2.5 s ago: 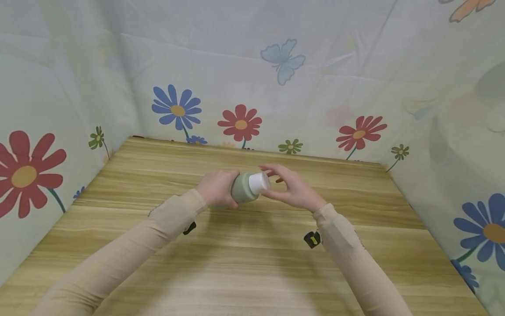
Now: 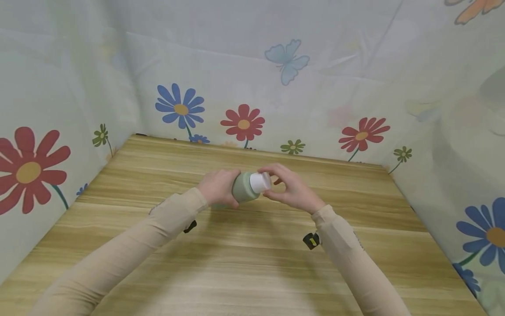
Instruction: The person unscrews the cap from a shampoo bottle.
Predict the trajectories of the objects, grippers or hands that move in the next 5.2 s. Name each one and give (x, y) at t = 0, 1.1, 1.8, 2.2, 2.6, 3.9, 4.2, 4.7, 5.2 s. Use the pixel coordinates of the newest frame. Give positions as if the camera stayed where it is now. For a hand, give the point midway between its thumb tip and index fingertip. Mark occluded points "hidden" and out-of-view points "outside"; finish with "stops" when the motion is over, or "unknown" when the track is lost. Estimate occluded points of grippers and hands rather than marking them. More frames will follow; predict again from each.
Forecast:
green shampoo bottle: (241, 189) (241, 190) (241, 190) (240, 190) (238, 189) (224, 193) stops
white bottle cap: (260, 182) (262, 183) (262, 184) (267, 182) (273, 187) (279, 203) (278, 206) (276, 211) (277, 213)
left hand: (237, 192) (237, 194) (236, 194) (235, 193) (232, 193) (224, 190) unknown
right hand: (256, 181) (255, 182) (256, 184) (260, 181) (265, 186) (277, 203) (276, 206) (274, 211) (271, 211)

